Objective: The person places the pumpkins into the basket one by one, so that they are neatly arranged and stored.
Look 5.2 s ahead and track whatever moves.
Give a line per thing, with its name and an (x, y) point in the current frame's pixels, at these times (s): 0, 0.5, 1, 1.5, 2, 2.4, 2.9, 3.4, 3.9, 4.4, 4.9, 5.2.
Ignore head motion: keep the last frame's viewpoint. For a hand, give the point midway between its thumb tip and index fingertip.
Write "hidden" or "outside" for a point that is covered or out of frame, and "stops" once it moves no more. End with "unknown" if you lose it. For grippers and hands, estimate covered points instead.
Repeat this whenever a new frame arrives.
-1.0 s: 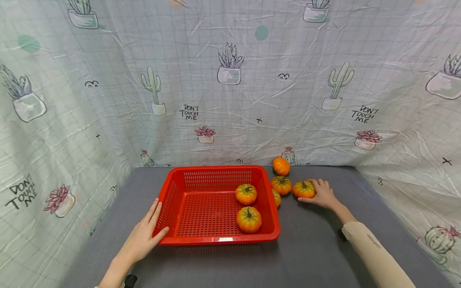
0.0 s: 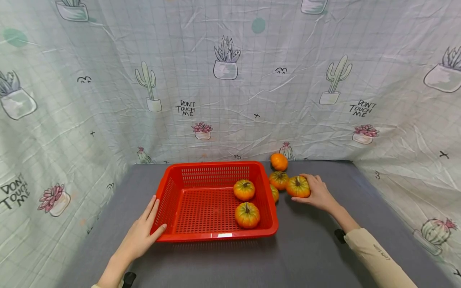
small orange-green pumpkin: (298, 187) (294, 188) (287, 188) (283, 187) (279, 188) (272, 189) (262, 190) (245, 180) (220, 171) (209, 163) (211, 174) (215, 181)
right hand: (295, 188) (291, 189) (284, 190) (281, 187) (276, 188) (268, 190) (258, 189) (241, 181) (215, 172) (205, 163) (209, 174) (213, 179)

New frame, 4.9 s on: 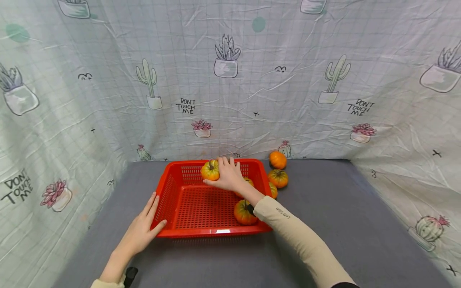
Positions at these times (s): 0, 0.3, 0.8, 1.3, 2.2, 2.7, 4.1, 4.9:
small orange-green pumpkin: (211, 171) (214, 178) (217, 180) (219, 182) (220, 184) (220, 188) stops
right hand: (209, 171) (213, 176) (215, 179) (216, 181) (218, 183) (218, 184) (227, 173) (255, 193)

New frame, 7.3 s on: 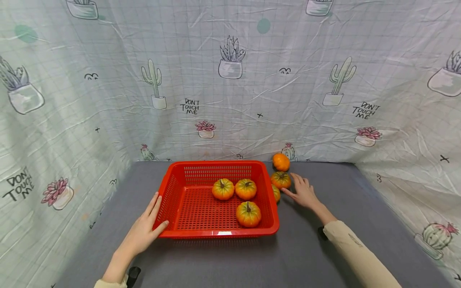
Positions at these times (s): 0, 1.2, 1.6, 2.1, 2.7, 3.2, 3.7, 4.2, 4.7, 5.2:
small orange-green pumpkin: (281, 181) (281, 180) (282, 180) (283, 182) (285, 184) (288, 186) (290, 186) (286, 185) (283, 183) (275, 188)
right hand: (285, 182) (282, 180) (282, 181) (283, 184) (285, 186) (287, 186) (287, 187) (283, 186) (280, 184) (271, 190)

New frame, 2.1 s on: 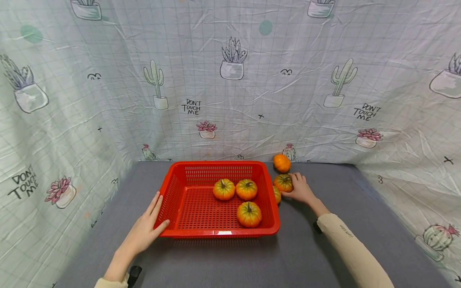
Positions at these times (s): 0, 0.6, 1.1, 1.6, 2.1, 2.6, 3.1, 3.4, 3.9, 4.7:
small orange-green pumpkin: (284, 183) (286, 185) (289, 186) (290, 187) (286, 185) (284, 184) (275, 189) (268, 193) (256, 197) (238, 201)
right hand: (284, 185) (286, 187) (288, 187) (287, 188) (284, 187) (281, 185) (271, 191) (264, 194) (251, 199) (232, 203)

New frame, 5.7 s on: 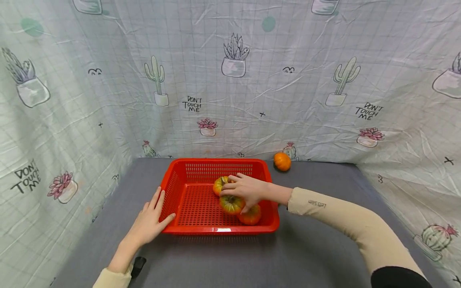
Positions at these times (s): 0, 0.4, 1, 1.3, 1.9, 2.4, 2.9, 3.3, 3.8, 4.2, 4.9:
small orange-green pumpkin: (232, 202) (226, 205) (221, 210) stops
right hand: (228, 206) (222, 207) (222, 206) (225, 203) (236, 194) (254, 189) (266, 189) (278, 184) (286, 174) (288, 167) (285, 161)

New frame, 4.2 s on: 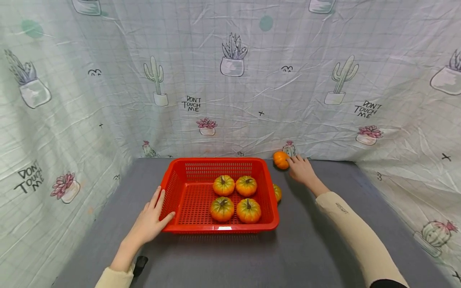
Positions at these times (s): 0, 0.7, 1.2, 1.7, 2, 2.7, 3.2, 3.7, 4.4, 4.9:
small orange-green pumpkin: (281, 160) (281, 160) (280, 159) (283, 162) (286, 163) (290, 167) (291, 167) (285, 172) (283, 175) (281, 179)
right hand: (287, 165) (284, 159) (279, 160) (281, 163) (283, 165) (286, 166) (289, 168) (283, 172) (280, 176) (278, 179)

